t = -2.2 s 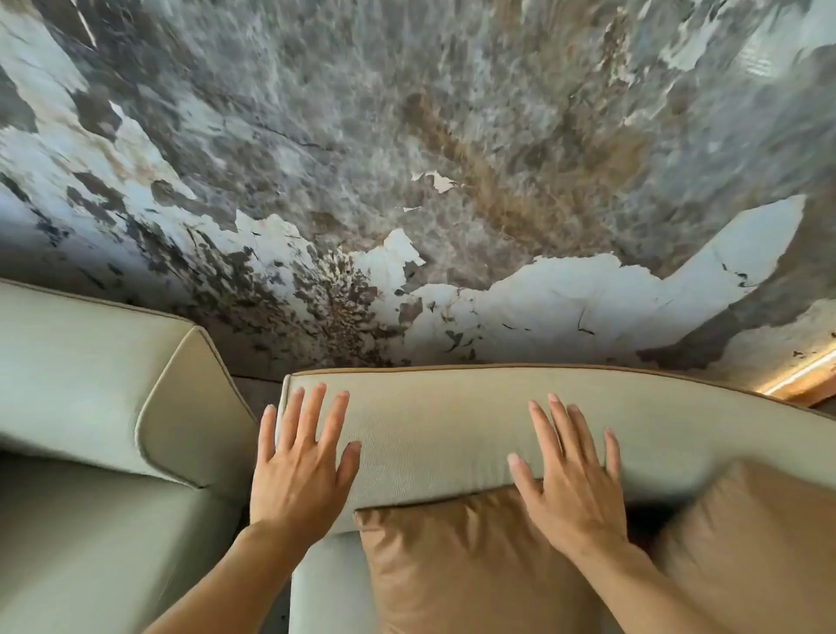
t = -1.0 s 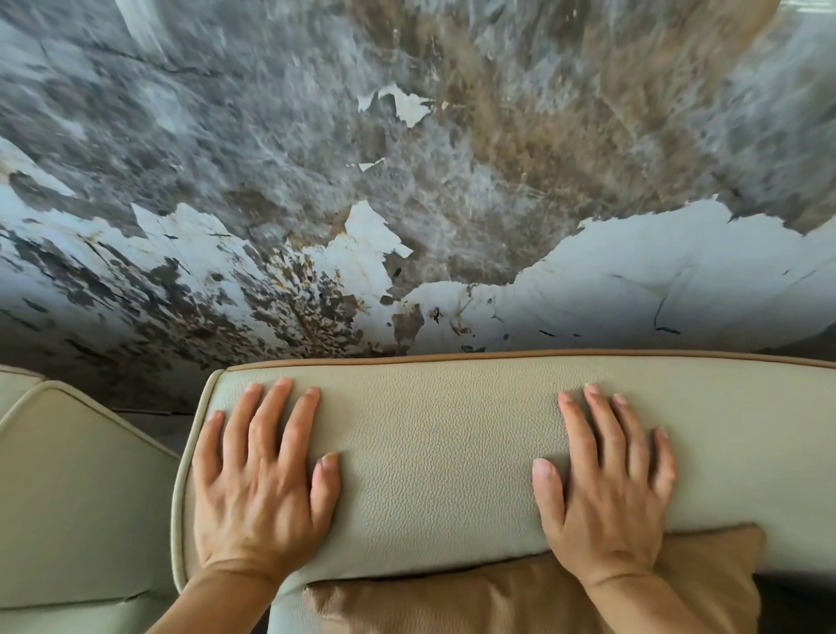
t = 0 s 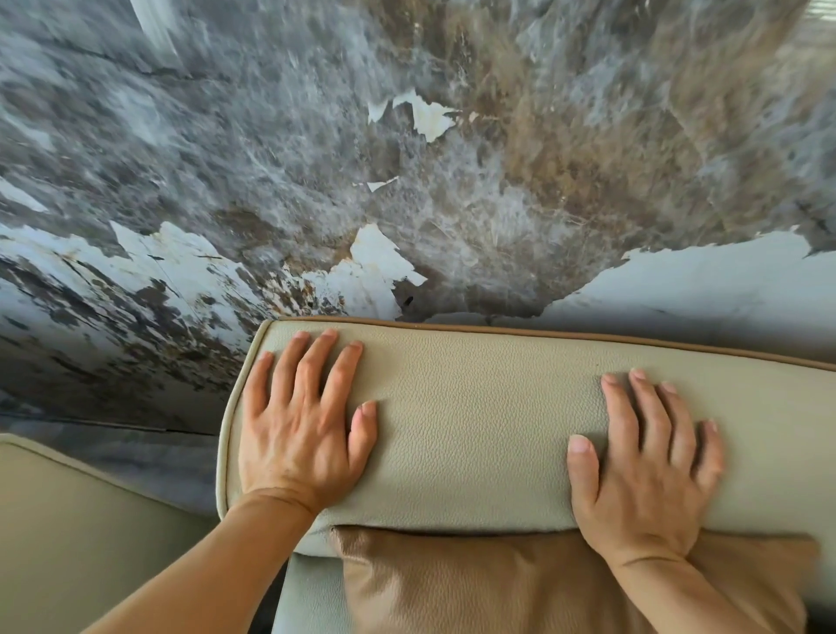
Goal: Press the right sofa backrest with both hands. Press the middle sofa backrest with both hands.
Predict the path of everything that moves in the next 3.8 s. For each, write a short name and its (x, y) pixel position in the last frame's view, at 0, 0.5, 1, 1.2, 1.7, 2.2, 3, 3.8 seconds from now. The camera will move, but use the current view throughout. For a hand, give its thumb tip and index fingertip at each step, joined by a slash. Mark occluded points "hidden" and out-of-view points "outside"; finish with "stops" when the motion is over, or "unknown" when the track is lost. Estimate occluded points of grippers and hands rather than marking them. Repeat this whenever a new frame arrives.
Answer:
beige leather sofa section with brown cushions: (653, 549) (639, 507) (650, 474) (647, 471) (674, 563) (589, 514) stops
left hand: (364, 395)/(341, 347) (382, 359)/(361, 317) (395, 336)/(375, 295) (395, 337)/(376, 297) (394, 338)/(379, 302) (134, 354)/(188, 239) unknown
right hand: (585, 426)/(621, 376) (583, 395)/(622, 351) (586, 372)/(625, 332) (585, 372)/(624, 333) (584, 383)/(622, 342) (649, 506)/(780, 345) unknown

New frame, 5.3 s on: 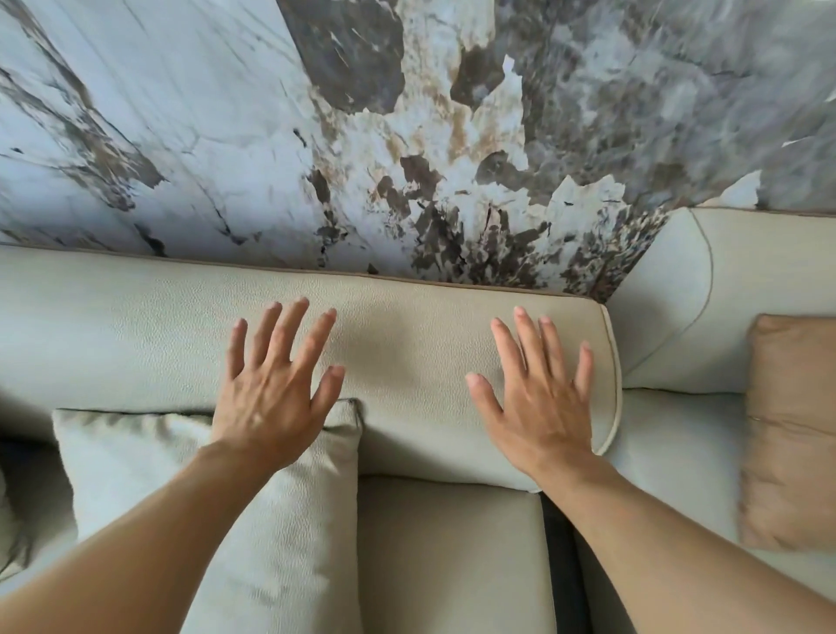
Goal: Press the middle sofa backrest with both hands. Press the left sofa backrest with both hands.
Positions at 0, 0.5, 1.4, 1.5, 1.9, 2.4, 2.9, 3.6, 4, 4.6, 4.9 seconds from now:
beige leather sofa section with curved armrest and cream cushions: (222, 497) (264, 459) (284, 423) (285, 419) (284, 408) (291, 394) (284, 401) (175, 478) stops
left hand: (338, 366)/(328, 312) (351, 340)/(335, 299) (361, 287)/(342, 250) (362, 281)/(341, 246) (363, 266)/(343, 233) (364, 251)/(345, 217) (363, 251)/(345, 219) (337, 252)/(301, 195) unknown
right hand: (476, 369)/(499, 313) (474, 363)/(501, 316) (472, 294)/(492, 254) (472, 289)/(491, 249) (470, 271)/(487, 233) (465, 251)/(482, 217) (466, 253)/(483, 218) (477, 233)/(491, 189) (368, 175)/(452, 87) unknown

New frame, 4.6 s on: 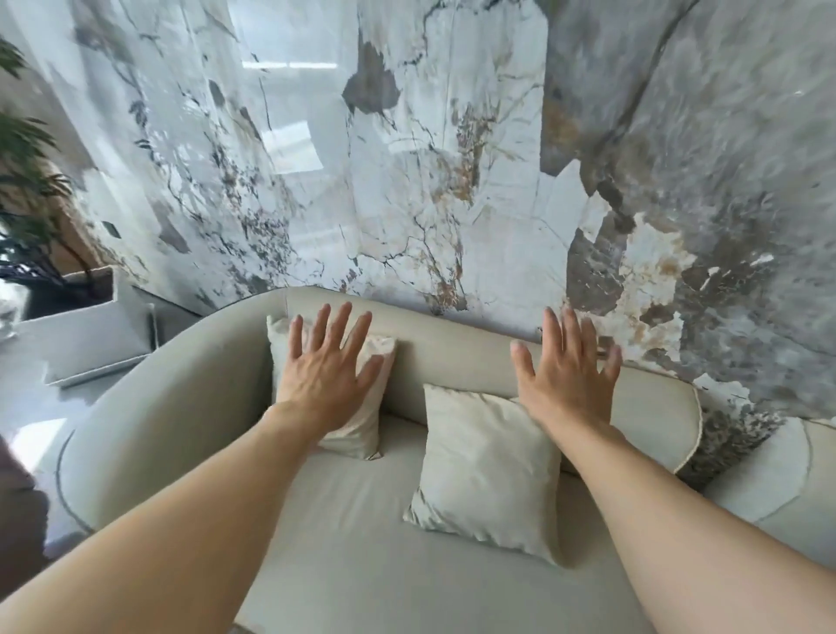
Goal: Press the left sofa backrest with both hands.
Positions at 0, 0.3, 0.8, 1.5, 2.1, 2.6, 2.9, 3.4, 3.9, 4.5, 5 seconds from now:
beige leather sofa section with curved armrest and cream cushions: (392, 477) (392, 477) (392, 477) (392, 477) (392, 477) (392, 477) (392, 477) (420, 431) (427, 422) (427, 413) (429, 409)
left hand: (372, 352)/(358, 307) (308, 349)/(292, 304) (191, 336)/(181, 292) (138, 292)/(139, 255) (198, 262)/(204, 238) (276, 297)/(280, 275) (295, 307)/(301, 288) (305, 317)/(309, 299) (311, 311)/(316, 294) (318, 304)/(323, 287) (323, 299)/(328, 283)
right hand: (517, 340)/(547, 307) (455, 344)/(480, 310) (346, 328)/(380, 295) (262, 289)/(305, 265) (274, 274)/(307, 262) (313, 297)/(338, 288) (323, 315)/(344, 304) (335, 324)/(355, 310) (342, 319)/(362, 306) (348, 312)/(366, 299) (352, 308)/(371, 296)

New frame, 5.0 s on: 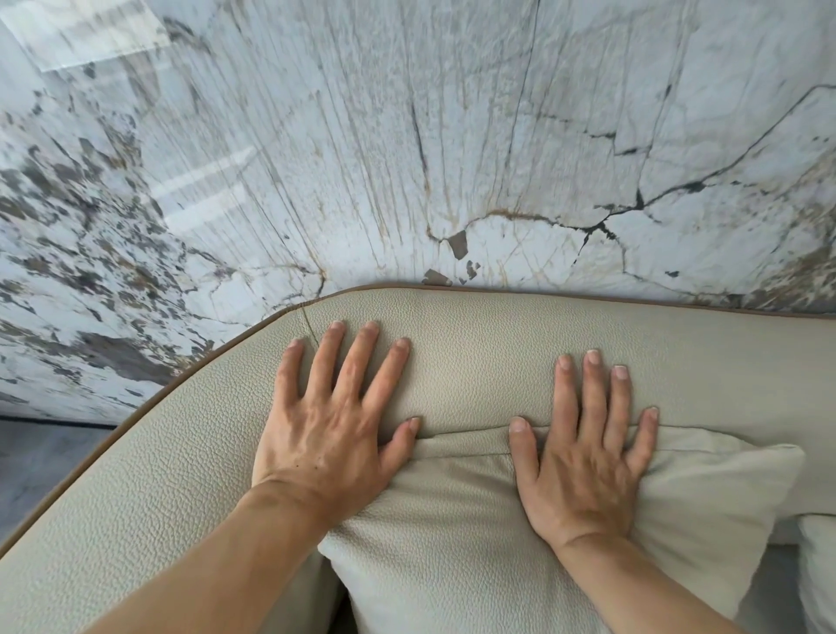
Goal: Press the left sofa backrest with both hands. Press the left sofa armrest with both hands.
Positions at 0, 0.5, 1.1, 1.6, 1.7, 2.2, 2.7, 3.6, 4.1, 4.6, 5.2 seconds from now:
beige leather sofa section with curved armrest and cream cushions: (666, 529) (705, 549) outside outside outside outside outside outside outside outside outside
right hand: (521, 418)/(570, 359) (546, 447)/(576, 373) unknown

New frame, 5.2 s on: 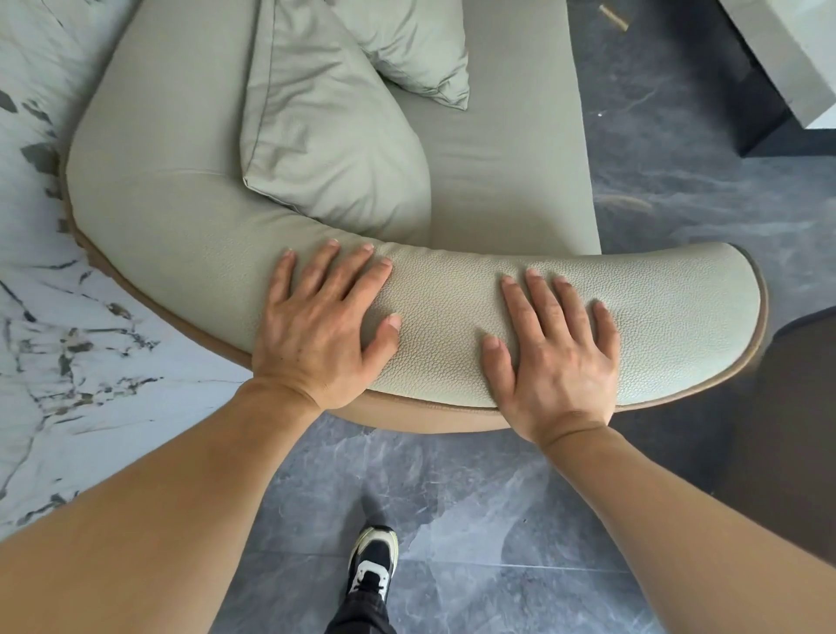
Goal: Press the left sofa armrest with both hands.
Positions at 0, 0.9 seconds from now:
beige leather sofa section with curved armrest and cream cushions: (425, 137) (428, 99)
left hand: (388, 315)/(377, 260) (396, 220)/(386, 178)
right hand: (492, 328)/(515, 276) (490, 233)/(510, 193)

